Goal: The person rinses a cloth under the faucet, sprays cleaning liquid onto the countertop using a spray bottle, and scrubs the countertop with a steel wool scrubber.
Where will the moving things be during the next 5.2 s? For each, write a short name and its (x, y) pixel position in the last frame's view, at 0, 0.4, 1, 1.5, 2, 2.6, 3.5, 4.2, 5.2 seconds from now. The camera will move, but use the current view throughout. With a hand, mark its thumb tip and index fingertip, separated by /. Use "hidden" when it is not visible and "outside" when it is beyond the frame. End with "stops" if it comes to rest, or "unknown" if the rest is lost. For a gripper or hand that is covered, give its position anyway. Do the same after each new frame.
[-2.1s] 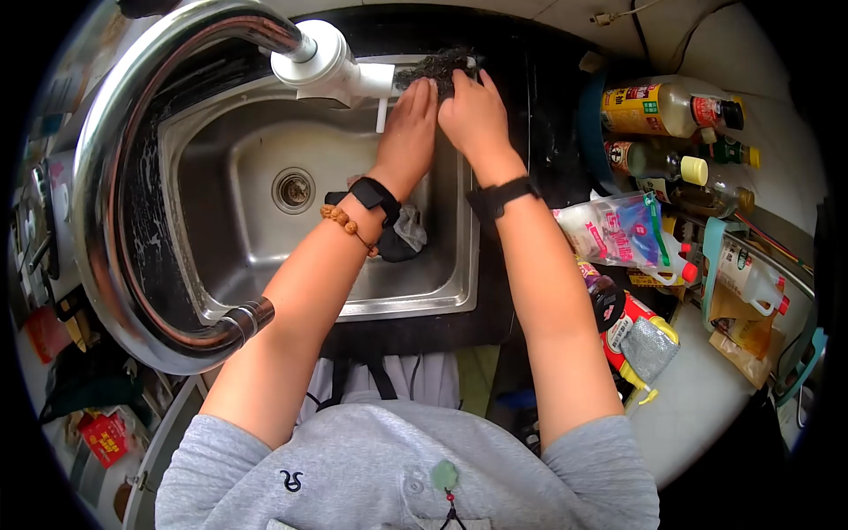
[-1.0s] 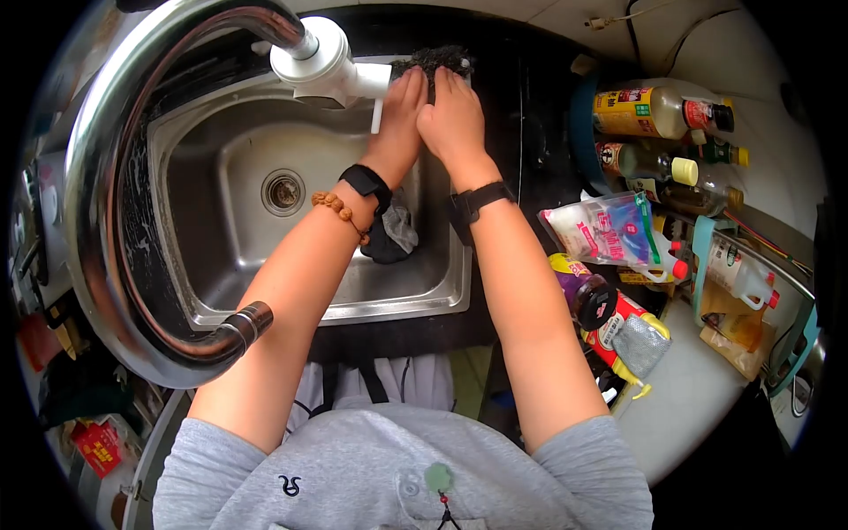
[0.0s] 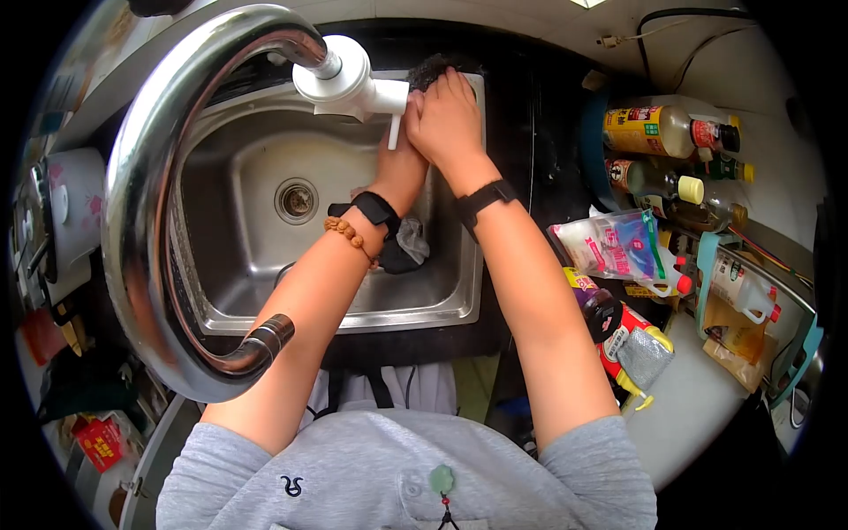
steel wool scrubber: (432, 72) (451, 69) (447, 92) (443, 89) (450, 81) (419, 77) (422, 66) (462, 68) (414, 53)
left hand: (430, 130)/(428, 99) (435, 125)/(445, 90) (413, 141)/(440, 102) (422, 136)/(446, 97) (429, 131)/(447, 93) (399, 150)/(408, 108) (400, 135)/(415, 93) (423, 130)/(438, 90) (411, 132)/(417, 80)
right hand: (413, 99)/(432, 85) (433, 93)/(443, 75) (457, 110)/(452, 94) (463, 97)/(455, 89) (465, 96)/(458, 85) (415, 101)/(408, 88) (423, 91)/(416, 73) (445, 92)/(442, 70) (413, 78)/(416, 53)

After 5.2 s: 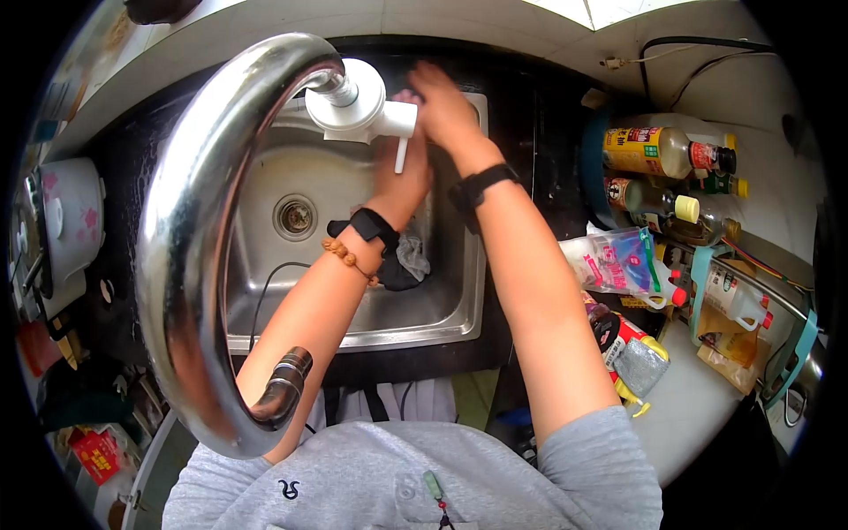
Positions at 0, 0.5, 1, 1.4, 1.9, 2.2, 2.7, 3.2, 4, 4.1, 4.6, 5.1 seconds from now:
steel wool scrubber: (419, 72) (440, 89) (461, 107) (402, 92) (331, 81) (277, 78) (291, 78) (340, 75) (266, 82) (225, 93) (245, 62) (215, 72)
left hand: (415, 153)/(423, 100) (385, 195)/(399, 147) (310, 224)/(305, 174) (289, 218)/(284, 169) (266, 126)/(285, 85) (241, 139)/(254, 100) (224, 141)/(240, 100) (224, 123)/(238, 81) (162, 174)/(164, 137) (159, 180)/(160, 146) (158, 193)/(155, 158) (159, 198)/(157, 165)
right hand: (418, 97)/(421, 71) (412, 101)/(397, 73) (476, 116)/(473, 94) (321, 196)/(306, 172) (311, 99)/(337, 75) (271, 101)/(288, 75) (282, 101)/(292, 81) (324, 87)/(350, 75) (255, 102)/(260, 81) (219, 119)/(219, 101) (246, 76)/(243, 57) (209, 87)/(204, 73)

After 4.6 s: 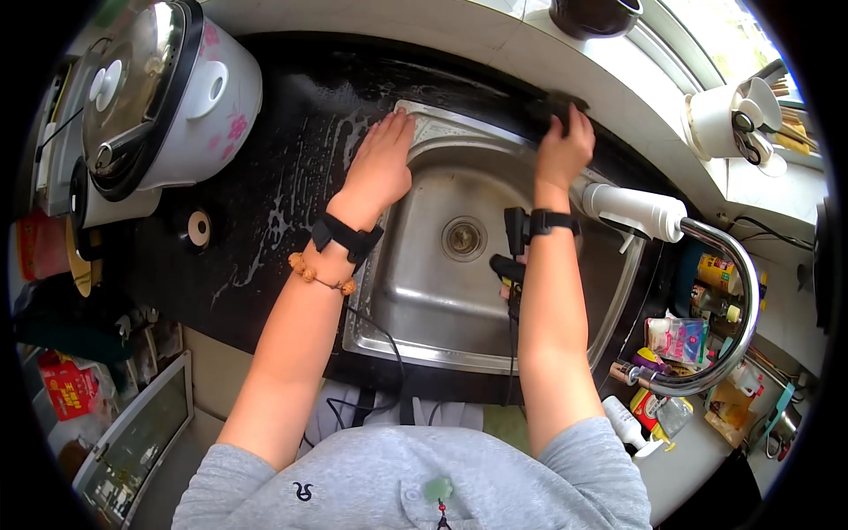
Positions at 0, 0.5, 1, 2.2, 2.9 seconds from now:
steel wool scrubber: (562, 107) (526, 89) (322, 173) (320, 280) (297, 322)
left hand: (393, 156)/(409, 117) (386, 162)/(398, 124) (314, 255)/(322, 224) (324, 321)/(317, 291) (296, 358)/(291, 330)
right hand: (553, 117)/(563, 102) (509, 96)/(512, 79) (333, 195)/(323, 176) (326, 317)/(316, 296) (302, 344)/(292, 327)

